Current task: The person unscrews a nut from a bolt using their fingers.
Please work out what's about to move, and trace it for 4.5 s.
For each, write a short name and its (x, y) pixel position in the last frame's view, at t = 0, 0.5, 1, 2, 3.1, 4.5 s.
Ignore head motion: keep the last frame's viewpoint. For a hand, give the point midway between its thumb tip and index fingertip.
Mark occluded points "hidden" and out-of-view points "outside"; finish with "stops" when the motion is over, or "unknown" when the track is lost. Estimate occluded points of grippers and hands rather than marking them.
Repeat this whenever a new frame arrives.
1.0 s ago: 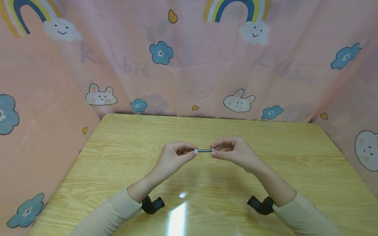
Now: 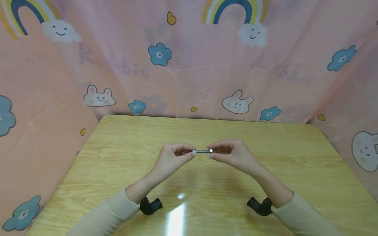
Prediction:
silver metal bolt: (201, 151) (200, 151) (199, 151) (197, 151) (199, 162) (199, 171)
silver hex nut: (211, 151) (213, 150) (216, 150) (220, 153) (221, 164) (218, 170)
left hand: (201, 152) (200, 151) (199, 151) (198, 151) (201, 161) (201, 171)
right hand: (214, 152) (217, 150) (218, 150) (224, 153) (225, 164) (222, 171)

